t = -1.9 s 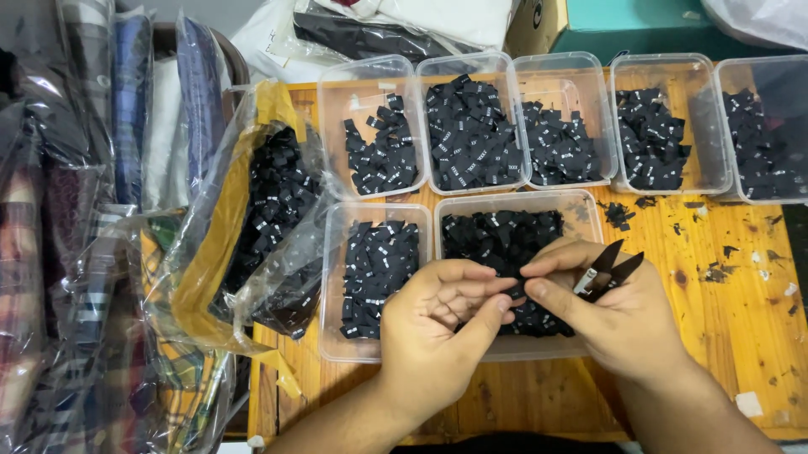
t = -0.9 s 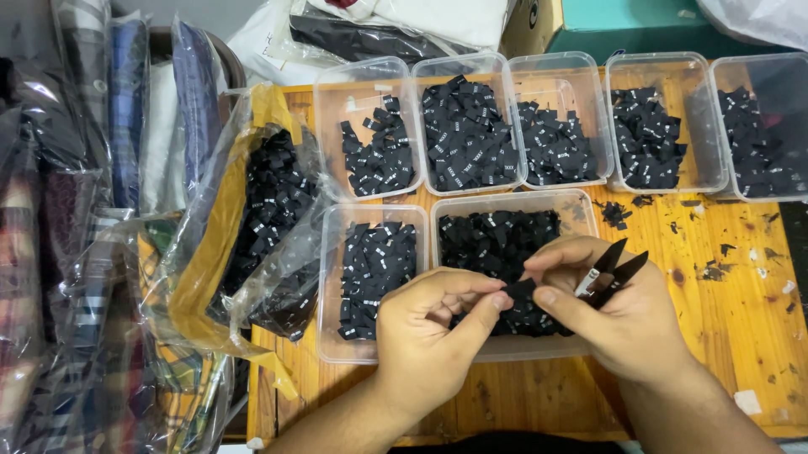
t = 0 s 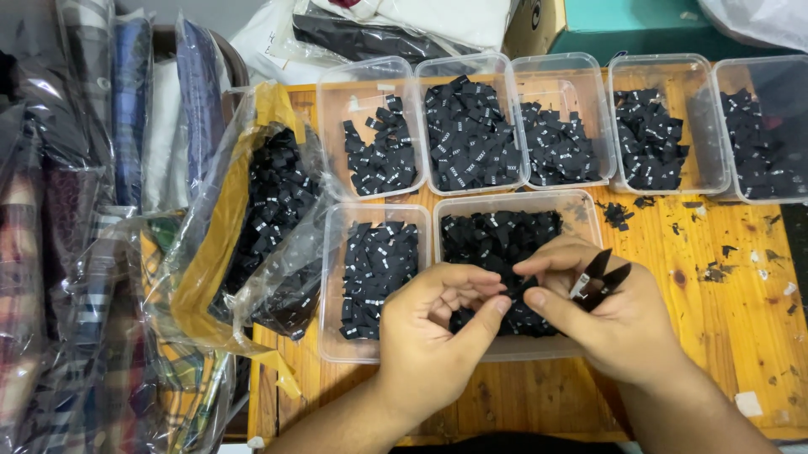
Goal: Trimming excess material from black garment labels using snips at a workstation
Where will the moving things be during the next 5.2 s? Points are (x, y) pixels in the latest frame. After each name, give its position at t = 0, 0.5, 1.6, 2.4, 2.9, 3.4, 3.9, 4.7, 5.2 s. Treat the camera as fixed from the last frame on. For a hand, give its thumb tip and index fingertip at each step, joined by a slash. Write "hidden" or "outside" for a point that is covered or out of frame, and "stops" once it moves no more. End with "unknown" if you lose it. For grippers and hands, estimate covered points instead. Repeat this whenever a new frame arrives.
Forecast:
small black garment label: (514, 286) (508, 294) (511, 296) (519, 300) (521, 303) stops
left hand: (505, 302)/(495, 282) (509, 304)/(503, 287) (516, 311)/(508, 296) (517, 312)/(512, 304) (519, 309)/(516, 309) (521, 310)/(518, 307) (525, 313)/(523, 309) (513, 310)/(512, 301) (518, 313)/(514, 302)
right hand: (528, 293)/(519, 272) (518, 308)/(519, 301) (525, 304)/(532, 306) (526, 307)/(527, 301) (526, 310)/(529, 304) (531, 306)/(530, 302) stops

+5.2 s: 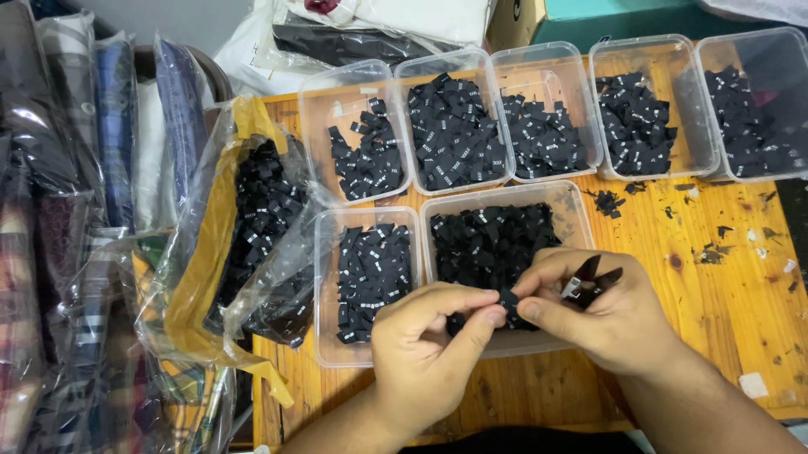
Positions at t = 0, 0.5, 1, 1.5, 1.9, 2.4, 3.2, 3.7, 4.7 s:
black thread snips: (581, 289) (580, 297) (550, 301) (523, 305) (521, 313) stops
small black garment label: (508, 300) (505, 300) (475, 293) (471, 290) (472, 295) (469, 299) (470, 300) stops
left hand: (500, 310)/(495, 299) (502, 307)/(500, 300) (473, 299)/(469, 297) (469, 295)/(467, 295) (469, 298)/(465, 298) (468, 303)/(464, 305) (468, 305)/(465, 307) (470, 304)/(466, 306) (473, 310)/(470, 310)
right hand: (519, 305)/(519, 295) (512, 304)/(513, 302) (548, 287)/(511, 272) (511, 319)/(494, 281) (505, 327)/(498, 292) (497, 329)/(492, 294) stops

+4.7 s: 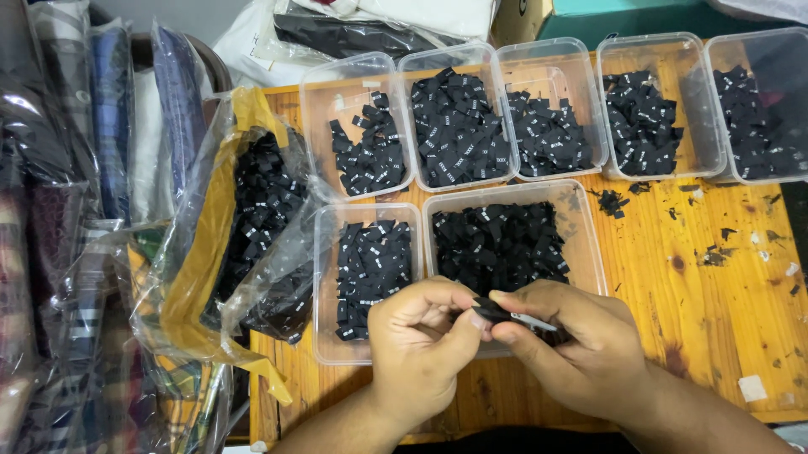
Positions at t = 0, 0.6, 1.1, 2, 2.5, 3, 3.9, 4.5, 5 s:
right hand: (502, 336)/(501, 299) (500, 336)/(504, 302) (502, 338)/(511, 308) (505, 337)/(502, 303) (505, 338)/(504, 304) (503, 337)/(512, 302) (510, 334)/(520, 299) (502, 336)/(513, 300) (503, 337)/(514, 302)

